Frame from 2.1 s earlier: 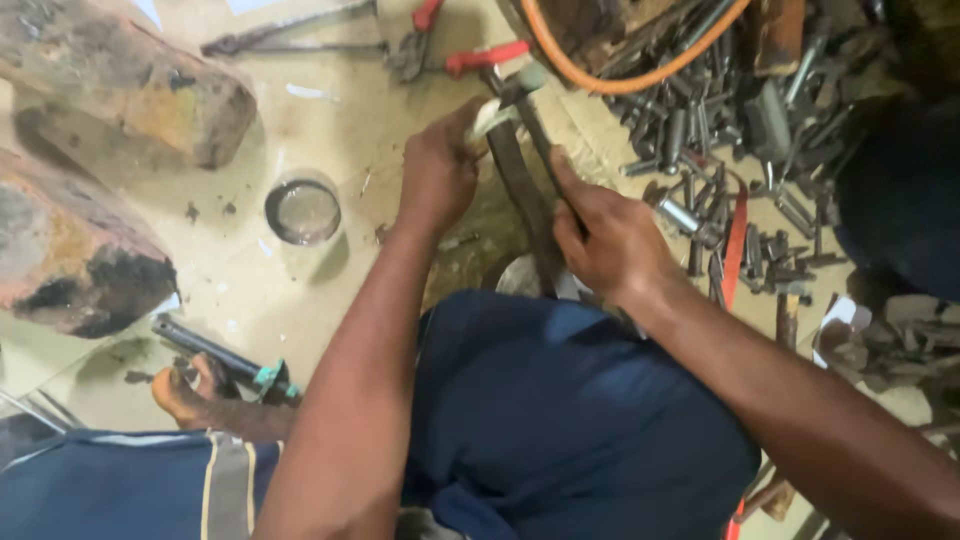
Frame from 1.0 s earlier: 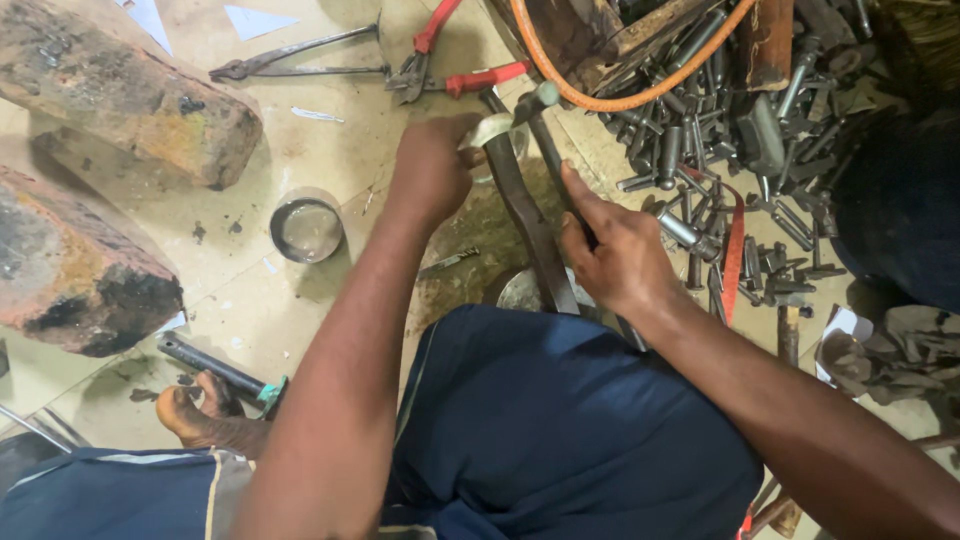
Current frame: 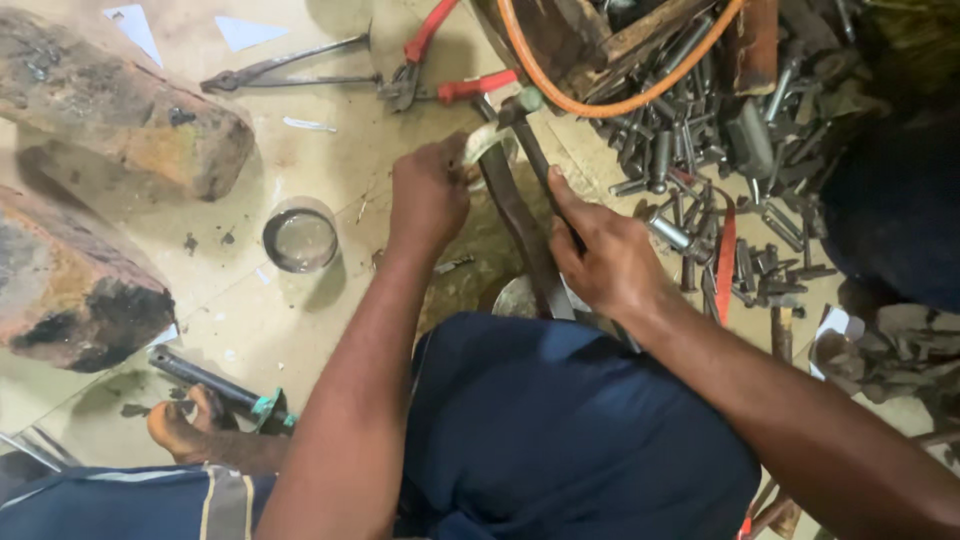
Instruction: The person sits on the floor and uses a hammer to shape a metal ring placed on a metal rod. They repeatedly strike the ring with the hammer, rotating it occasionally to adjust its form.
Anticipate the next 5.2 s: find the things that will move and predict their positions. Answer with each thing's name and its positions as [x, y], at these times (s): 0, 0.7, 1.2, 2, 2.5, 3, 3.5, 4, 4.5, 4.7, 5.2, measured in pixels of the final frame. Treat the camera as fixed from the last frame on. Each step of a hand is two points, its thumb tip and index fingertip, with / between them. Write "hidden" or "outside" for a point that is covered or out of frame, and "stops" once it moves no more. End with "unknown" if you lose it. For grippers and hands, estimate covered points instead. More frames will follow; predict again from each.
left hand: [456, 173]/[467, 141] [453, 180]/[459, 144] [463, 180]/[455, 146] [463, 184]/[456, 151] [464, 186]/[456, 157] [466, 186]/[457, 160] [467, 184]/[454, 157] [466, 183]/[461, 152] [465, 170]/[476, 139] [470, 167]/[480, 132] [485, 160]/[488, 125]

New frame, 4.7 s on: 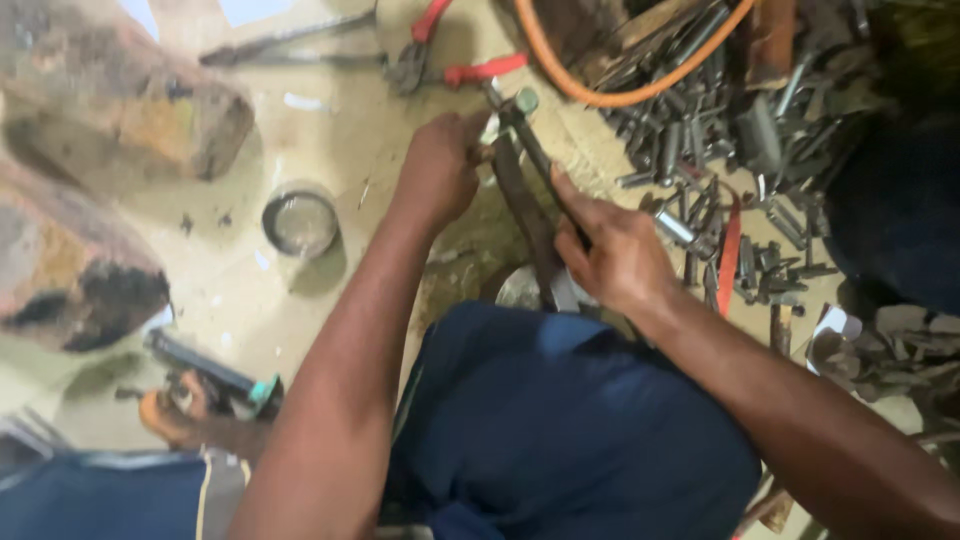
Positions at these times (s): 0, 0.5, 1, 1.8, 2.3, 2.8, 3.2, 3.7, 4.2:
silver metal ring: [490, 131] [495, 124] [493, 126] [491, 269] outside outside outside outside [518, 499]
small dark-handled hammer: [542, 165] [545, 159] [545, 162] [598, 196] [585, 253] stops
left hand: [477, 152]/[489, 116] [493, 145]/[497, 109] [488, 136]/[493, 124] [349, 318]/[464, 222] outside outside outside outside/[390, 522] outside/[474, 453]
right hand: [565, 232]/[561, 164] [566, 229]/[563, 162] [567, 224]/[563, 159] [604, 223]/[592, 189] [537, 468]/[525, 372] outside outside/[487, 489] [562, 539]/[511, 469] [578, 480]/[524, 401]

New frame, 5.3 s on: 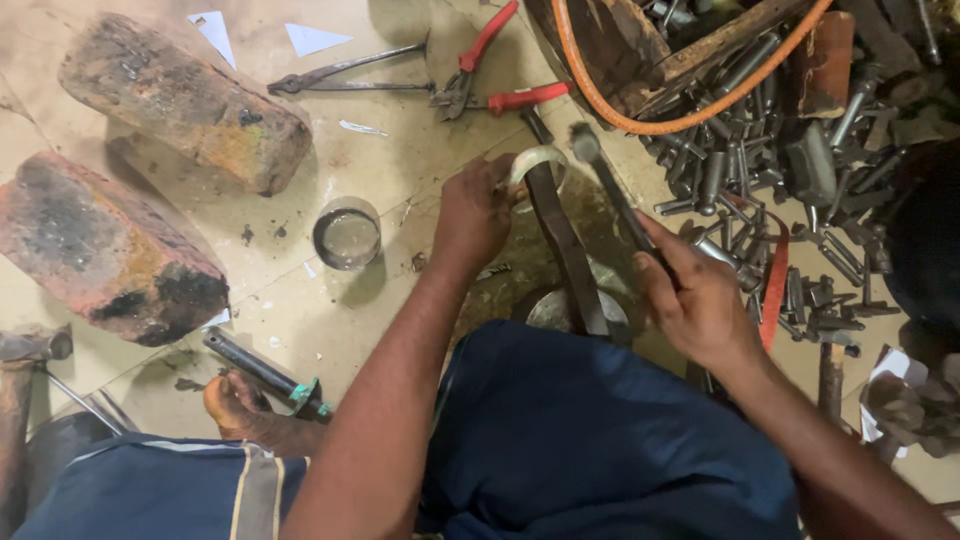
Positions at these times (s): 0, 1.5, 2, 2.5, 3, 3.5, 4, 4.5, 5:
small dark-handled hammer: [622, 207] [599, 173] [598, 177] [596, 180] [583, 196] [595, 195] [606, 186] stops
left hand: [508, 194]/[514, 157] [515, 183]/[515, 166] [521, 176]/[517, 165] [516, 184]/[512, 167] [510, 190]/[511, 160] [509, 195]/[511, 168] [516, 199]/[507, 171] [521, 204]/[508, 181] [517, 207]/[502, 186]
right hand: [646, 270]/[644, 222] [621, 256]/[617, 194] [621, 271]/[603, 207] [615, 262]/[608, 204] [614, 259]/[612, 200] [623, 260]/[619, 206] [628, 253]/[629, 195] [625, 253]/[627, 197] [624, 258]/[620, 206]

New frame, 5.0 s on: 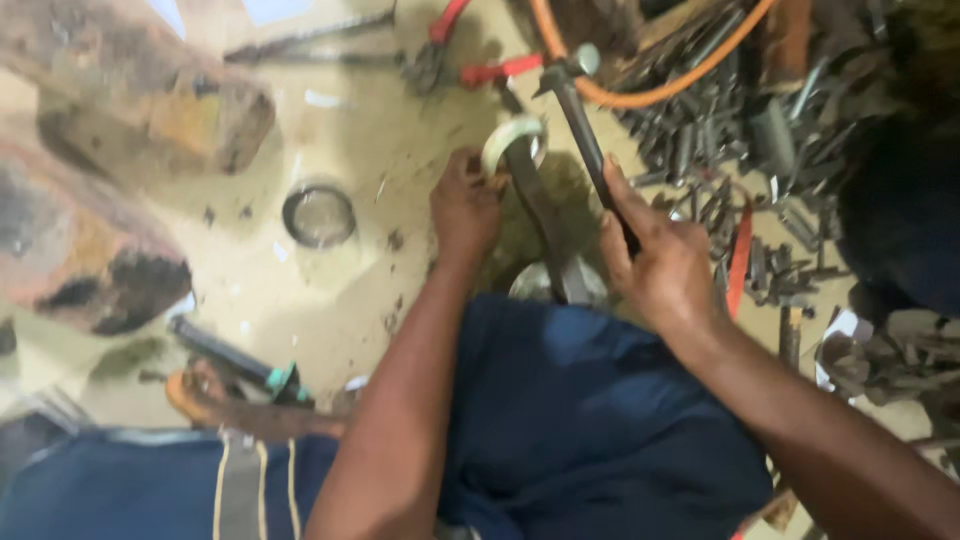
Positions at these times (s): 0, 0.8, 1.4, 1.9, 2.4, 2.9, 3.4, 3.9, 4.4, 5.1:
small dark-handled hammer: [590, 148] [576, 161] [558, 167] [568, 165] [576, 158] [585, 153] [579, 157] [569, 167] [567, 168] [584, 153]
left hand: [495, 178]/[479, 157] [492, 172]/[482, 139] [482, 164]/[490, 136] [491, 157]/[495, 139] [501, 158]/[499, 136] [496, 156]/[496, 142] [503, 161]/[492, 147] [484, 168]/[495, 135] [527, 158]/[512, 125] [486, 162]/[494, 134]

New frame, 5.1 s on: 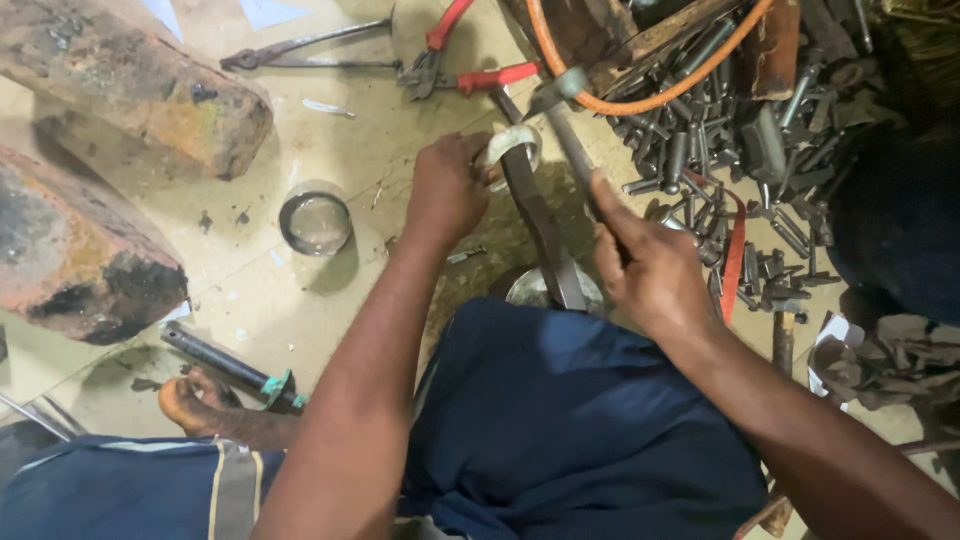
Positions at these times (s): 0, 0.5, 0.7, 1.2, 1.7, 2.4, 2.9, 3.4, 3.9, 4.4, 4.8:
small dark-handled hammer: [579, 159] [579, 158] [590, 151] [568, 168] [561, 172] [555, 179] [562, 172] [579, 163] [562, 171] stops
left hand: [482, 168]/[489, 140] [484, 168]/[491, 149] [479, 172]/[492, 144] [485, 166]/[492, 144] [490, 162]/[489, 152] [501, 165]/[490, 149] [497, 160]/[495, 146] [476, 175]/[488, 146] [508, 168]/[491, 157] stops

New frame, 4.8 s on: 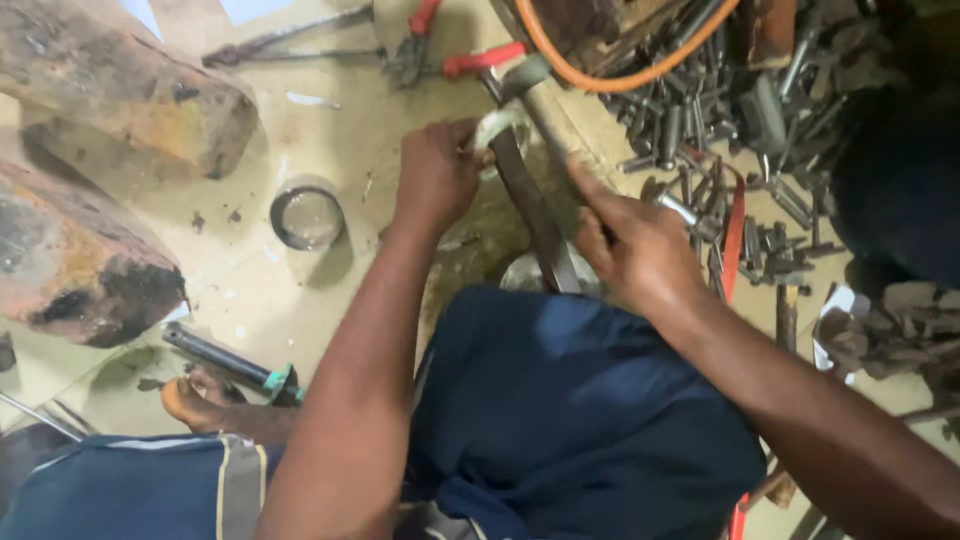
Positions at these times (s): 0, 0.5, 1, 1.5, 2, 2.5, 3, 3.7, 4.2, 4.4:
small dark-handled hammer: [555, 147] [552, 156] [554, 153] [551, 156] [547, 157] [569, 139] [565, 141] [570, 137] [568, 143] [574, 135]
left hand: [491, 150]/[484, 125] [483, 149]/[478, 132] [482, 162]/[467, 137] [475, 167]/[465, 137] [492, 166]/[471, 134] [481, 155]/[480, 131] [488, 159]/[478, 145] [482, 167]/[466, 140] [476, 171]/[463, 146] [482, 173]/[466, 149]
right hand: [582, 222]/[573, 164] [584, 217]/[579, 158] [589, 219]/[582, 161] [586, 227]/[577, 168] [580, 227]/[571, 164] [594, 222]/[586, 160] [586, 227]/[576, 167] [590, 218]/[584, 158] [591, 222]/[583, 167] [596, 216]/[592, 158]

